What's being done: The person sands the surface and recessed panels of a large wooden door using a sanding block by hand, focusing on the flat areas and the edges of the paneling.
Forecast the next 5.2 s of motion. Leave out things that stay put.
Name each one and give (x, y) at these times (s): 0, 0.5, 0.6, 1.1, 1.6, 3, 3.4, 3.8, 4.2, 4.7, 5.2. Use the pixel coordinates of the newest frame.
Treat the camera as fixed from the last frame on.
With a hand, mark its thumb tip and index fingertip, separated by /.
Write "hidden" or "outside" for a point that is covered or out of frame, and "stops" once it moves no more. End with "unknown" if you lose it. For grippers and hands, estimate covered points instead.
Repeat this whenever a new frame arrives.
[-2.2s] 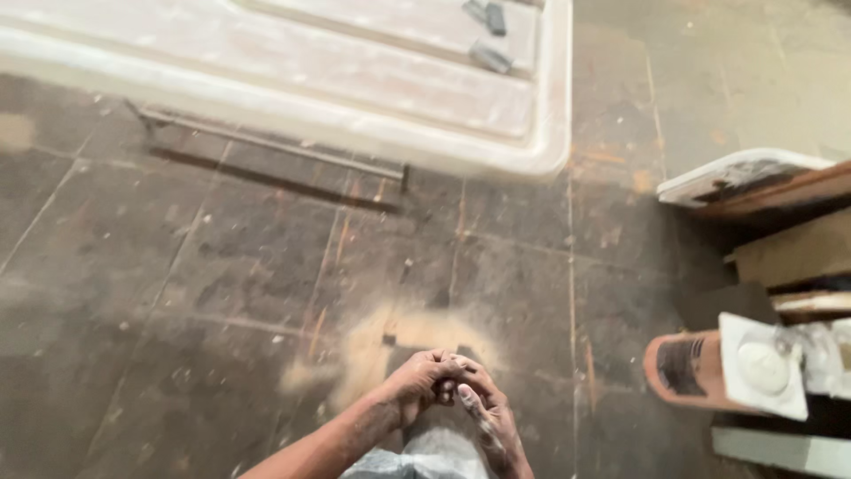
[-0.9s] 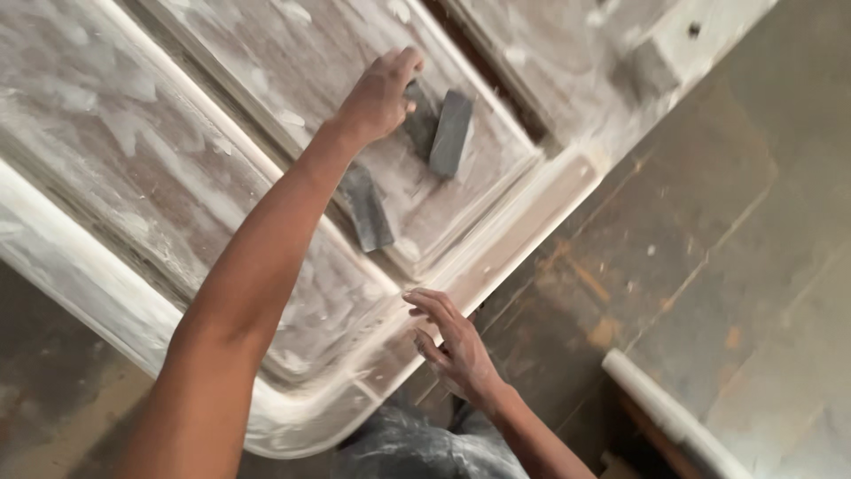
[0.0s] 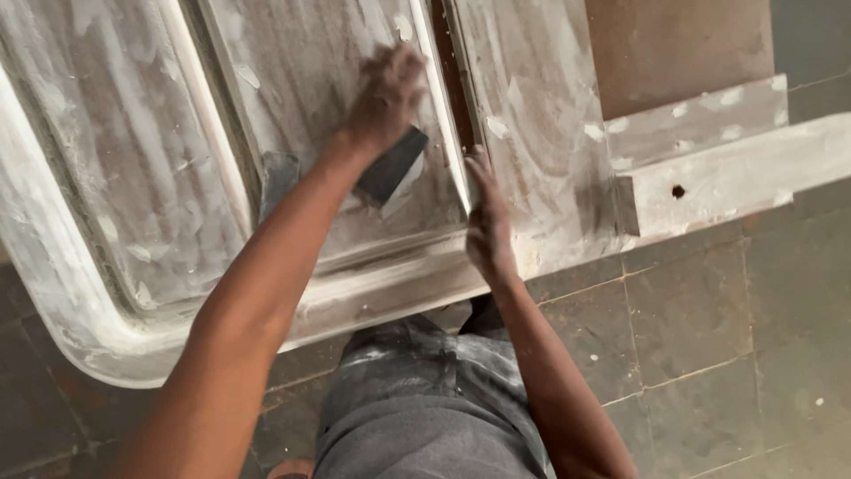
folded light gray sandpaper: (278, 184) (278, 184) (278, 184) (278, 184) (278, 184) (278, 184) (281, 207) (380, 238) (443, 266) (488, 242) (506, 239)
dark gray rectangular sandpaper piece: (402, 62) (426, 20) (431, 12) hidden hidden (414, 73) (365, 95) stops
left hand: (424, 85)/(428, 62) (396, 47)/(388, 26) (393, 54)/(389, 21) (382, 53)/(398, 23) (398, 50)/(393, 33) (363, 45)/(360, 20) (300, 244)/(250, 209) (356, 278)/(366, 273) (401, 293)/(399, 263) (480, 282)/(455, 242) (510, 292)/(498, 245)
right hand: (482, 226)/(467, 165) (442, 65)/(434, 26) (442, 25)/outside (433, 12)/outside (448, 94)/(444, 67) (425, 95)/(431, 47) (465, 218)/(491, 171) (412, 288)/(419, 242) (454, 293)/(447, 276) (495, 270)/(489, 239) (522, 231)/(514, 200)

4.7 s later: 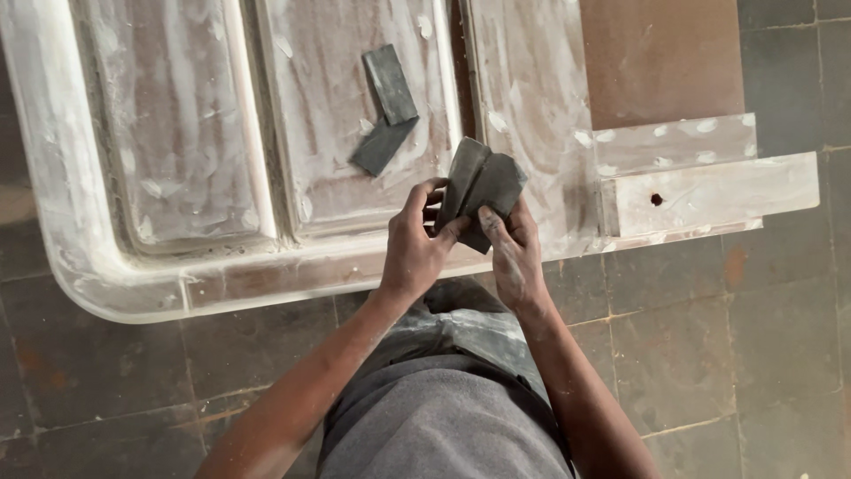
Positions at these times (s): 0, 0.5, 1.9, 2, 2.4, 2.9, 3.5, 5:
folded light gray sandpaper: (479, 193) (493, 196) (448, 54) (456, 111) (448, 51) (462, 177) (451, 155) hidden
left hand: (468, 221)/(449, 189) (493, 226)/(487, 194) (433, 33)/(441, 12) (431, 35)/(441, 10) (436, 38)/(441, 20) (453, 68)/(469, 38) (448, 166)/(454, 156) (466, 190)/(453, 187)
right hand: (483, 212)/(480, 188) (510, 187)/(505, 163) (454, 65)/(455, 32) (453, 111)/(461, 78) (455, 67)/(457, 34) (481, 182)/(492, 155) (526, 175)/(552, 156) (518, 174)/(543, 150)

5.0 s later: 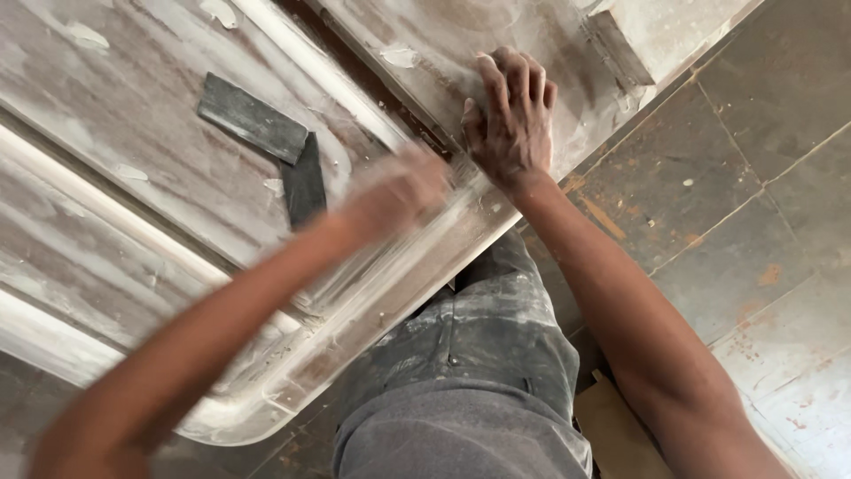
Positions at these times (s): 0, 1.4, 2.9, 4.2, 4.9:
left hand: (427, 176)/(410, 187) (408, 179)/(410, 173) (375, 165)/(391, 140) (393, 141)/(405, 135) (298, 62)/(309, 74)

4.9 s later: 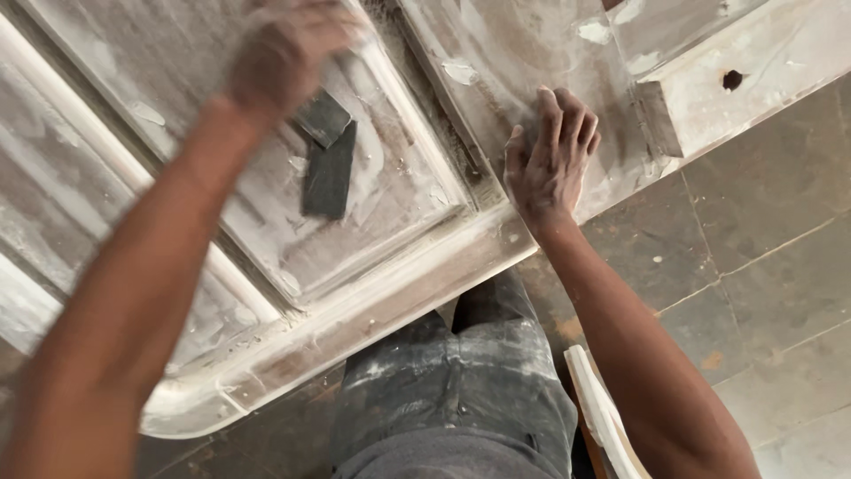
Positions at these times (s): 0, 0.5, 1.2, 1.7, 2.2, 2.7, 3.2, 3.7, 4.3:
folded light gray sandpaper: hidden (435, 100) (364, 30) outside outside outside (384, 57) hidden hidden
left hand: (363, 47)/(368, 62) (439, 180)/(458, 181) outside outside outside outside outside outside outside
right hand: (519, 130)/(543, 86) (450, 205)/(469, 133) (391, 63)/(361, 17) outside outside outside (382, 110)/(385, 66) outside outside

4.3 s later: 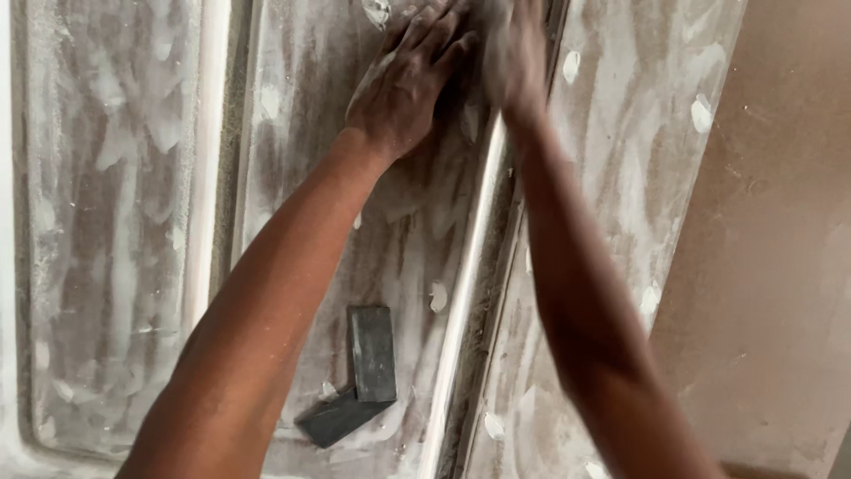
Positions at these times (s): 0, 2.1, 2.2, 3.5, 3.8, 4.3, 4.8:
folded light gray sandpaper: hidden hidden hidden outside (496, 91) outside hidden
left hand: (444, 78)/(472, 35) (435, 55)/(447, 14) (434, 53)/(447, 8) (462, 11)/outside outside outside outside
right hand: (490, 34)/outside (460, 81)/(464, 34) (464, 59)/(478, 8) outside (473, 129)/(484, 78) outside outside

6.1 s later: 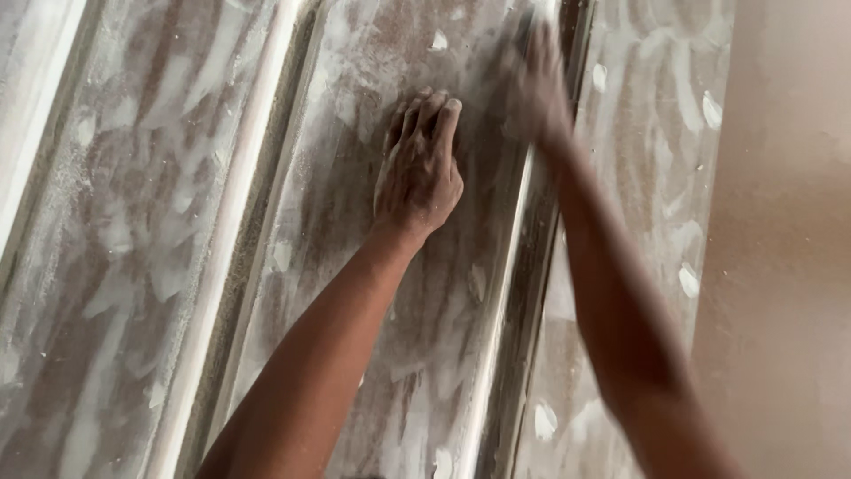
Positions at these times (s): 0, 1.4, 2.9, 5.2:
right hand: (498, 81)/(502, 51) (535, 31)/(546, 5) (515, 63)/(533, 24) (490, 93)/(508, 61)

